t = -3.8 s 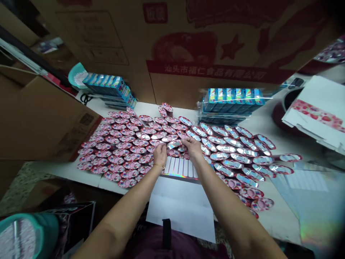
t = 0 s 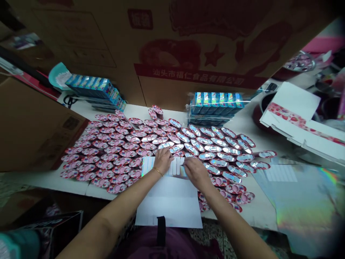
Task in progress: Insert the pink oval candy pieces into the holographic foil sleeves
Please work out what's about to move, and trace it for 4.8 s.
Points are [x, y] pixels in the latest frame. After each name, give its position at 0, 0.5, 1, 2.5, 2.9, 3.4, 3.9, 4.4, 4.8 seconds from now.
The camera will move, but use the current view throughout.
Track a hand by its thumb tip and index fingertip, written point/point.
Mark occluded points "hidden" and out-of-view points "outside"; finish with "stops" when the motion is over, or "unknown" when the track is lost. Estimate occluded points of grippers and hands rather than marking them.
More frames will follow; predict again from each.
mostly used holographic sticker sheet with white backing: [170, 189] [169, 183] [165, 178] [165, 178] [169, 178] [167, 181] stops
holographic sticker strip: [183, 170] [180, 137] [171, 135] [173, 137] hidden hidden hidden hidden hidden
holographic sticker strip: hidden hidden hidden hidden hidden hidden [194, 138] [173, 135] [169, 129]
left hand: [174, 158]/[172, 158] [175, 158]/[176, 155] [169, 133]/[167, 131] [169, 133]/[169, 133] [181, 156]/[179, 151] [180, 154]/[178, 153] [178, 142]/[181, 143] [170, 129]/[170, 133] [165, 127]/[165, 127]
right hand: [187, 165]/[183, 164] [184, 135]/[183, 138] [177, 133]/[178, 135] [179, 139]/[178, 139] [190, 157]/[189, 151] [193, 165]/[189, 161] [197, 140]/[197, 145] [177, 136]/[179, 139] [172, 129]/[174, 133]

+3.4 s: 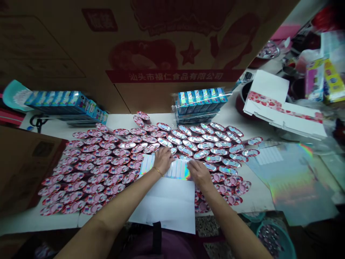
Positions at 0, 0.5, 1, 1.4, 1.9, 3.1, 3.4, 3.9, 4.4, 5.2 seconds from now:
holographic sticker strip: hidden [185, 143] [164, 142] [158, 135] [159, 134] [157, 133] [159, 134] [160, 133] hidden hidden
left hand: [175, 160]/[173, 159] [170, 149]/[173, 148] [159, 137]/[160, 140] [154, 134]/[154, 134] [153, 134]/[153, 129] [154, 131]/[153, 135] [155, 133]/[154, 136] [158, 136]/[157, 134] [176, 161]/[173, 160] [160, 138]/[165, 141]
right hand: [190, 168]/[185, 165] [189, 144]/[189, 149] [168, 142]/[171, 145] [162, 135]/[164, 138] [166, 132]/[165, 134] [161, 131]/[164, 134] [164, 133]/[165, 134] [173, 130]/[174, 132] [190, 164]/[187, 159] [177, 134]/[178, 136]

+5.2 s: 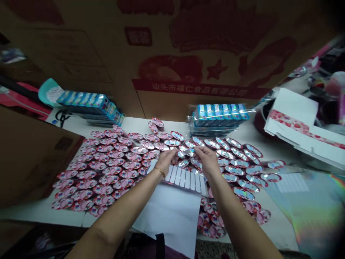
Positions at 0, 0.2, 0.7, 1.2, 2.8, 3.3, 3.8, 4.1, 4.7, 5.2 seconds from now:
mostly used holographic sticker sheet with white backing: [170, 204] [166, 196] [166, 196] [166, 196] outside hidden hidden hidden hidden hidden
nearly full holographic sticker sheet: [318, 212] [318, 212] [318, 212] [318, 212] [318, 212] [318, 212] [318, 212] [318, 212] [310, 209] [293, 203]
holographic sticker strip: [187, 151] [177, 147] [164, 136] [163, 136] hidden hidden hidden hidden hidden hidden
left hand: [176, 148]/[180, 151] [173, 148]/[171, 146] [158, 135]/[158, 131] [156, 134]/[160, 134] unknown
right hand: [195, 148]/[194, 149] [184, 144]/[184, 144] [171, 135]/[170, 136] [170, 139]/[167, 136] unknown

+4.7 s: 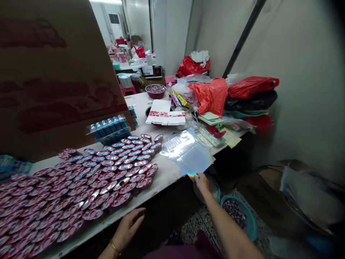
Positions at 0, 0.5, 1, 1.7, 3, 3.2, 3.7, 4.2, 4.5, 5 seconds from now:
nearly full holographic sticker sheet: [188, 154] [185, 156] [189, 161] [170, 153] outside [16, 238] [41, 226] [32, 226] stops
holographic sticker strip: hidden hidden hidden hidden hidden hidden hidden [77, 183] [88, 182] [103, 177]
left hand: [142, 217]/[145, 211] [157, 193]/[159, 191] [171, 184]/[171, 183] [170, 146]/[167, 149] outside [48, 191]/[51, 192] [74, 184]/[73, 187] [67, 182]/[74, 180] [84, 182]/[90, 178] [97, 177]/[99, 171]
right hand: [195, 177]/[195, 175] [187, 145]/[188, 142] [187, 136]/[190, 135] [176, 135]/[171, 128] [26, 209]/[32, 215] [61, 190]/[64, 195] [74, 187]/[75, 184] [80, 181]/[82, 185] [88, 179]/[92, 182] [107, 175]/[109, 176]

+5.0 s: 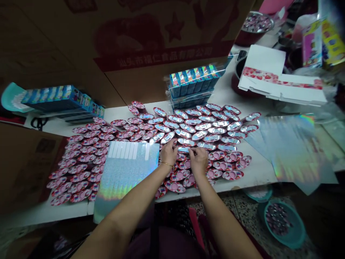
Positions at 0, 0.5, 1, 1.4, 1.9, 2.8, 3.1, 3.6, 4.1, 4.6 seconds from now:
nearly full holographic sticker sheet: [127, 180] [127, 180] [124, 182] [124, 181] [123, 183] [123, 183] [123, 183] [121, 185] [123, 181] [120, 183]
holographic sticker strip: hidden hidden hidden [138, 153] [167, 148] [170, 146] [170, 147] hidden hidden hidden
holographic sticker strip: hidden hidden hidden hidden hidden hidden hidden hidden [130, 160] [176, 159]
left hand: [177, 147]/[176, 140] [151, 144]/[152, 138] [134, 146]/[136, 143] [132, 146]/[135, 142] [162, 149]/[163, 148] [166, 148]/[164, 144] [149, 146]/[147, 144] [122, 153]/[121, 144] [121, 152]/[120, 144] [167, 156]/[170, 155]
right hand: [191, 149]/[190, 151] [181, 148]/[178, 145] [141, 149]/[140, 144] [141, 154]/[140, 155] [169, 147]/[170, 149] [175, 140]/[175, 137] [175, 139]/[177, 137] [137, 148]/[137, 144] [131, 159]/[129, 159] [182, 161]/[184, 159]

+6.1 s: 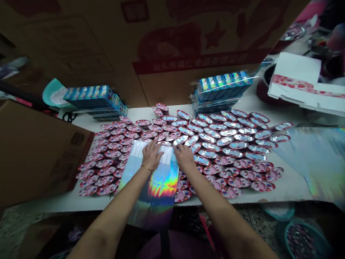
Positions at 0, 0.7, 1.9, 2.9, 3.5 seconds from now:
nearly full holographic sticker sheet: [150, 181] [151, 181] [161, 184] [163, 180] [163, 180]
holographic sticker strip: hidden hidden [201, 166] [229, 160] [231, 160]
left hand: [162, 152]/[162, 144] [171, 149]/[169, 148] [188, 150]/[187, 148] [223, 159]/[222, 155] [225, 165]/[225, 159]
right hand: [175, 153]/[173, 147] [176, 152]/[176, 149] [209, 166]/[206, 164] [238, 158]/[233, 158] [240, 165]/[233, 157]

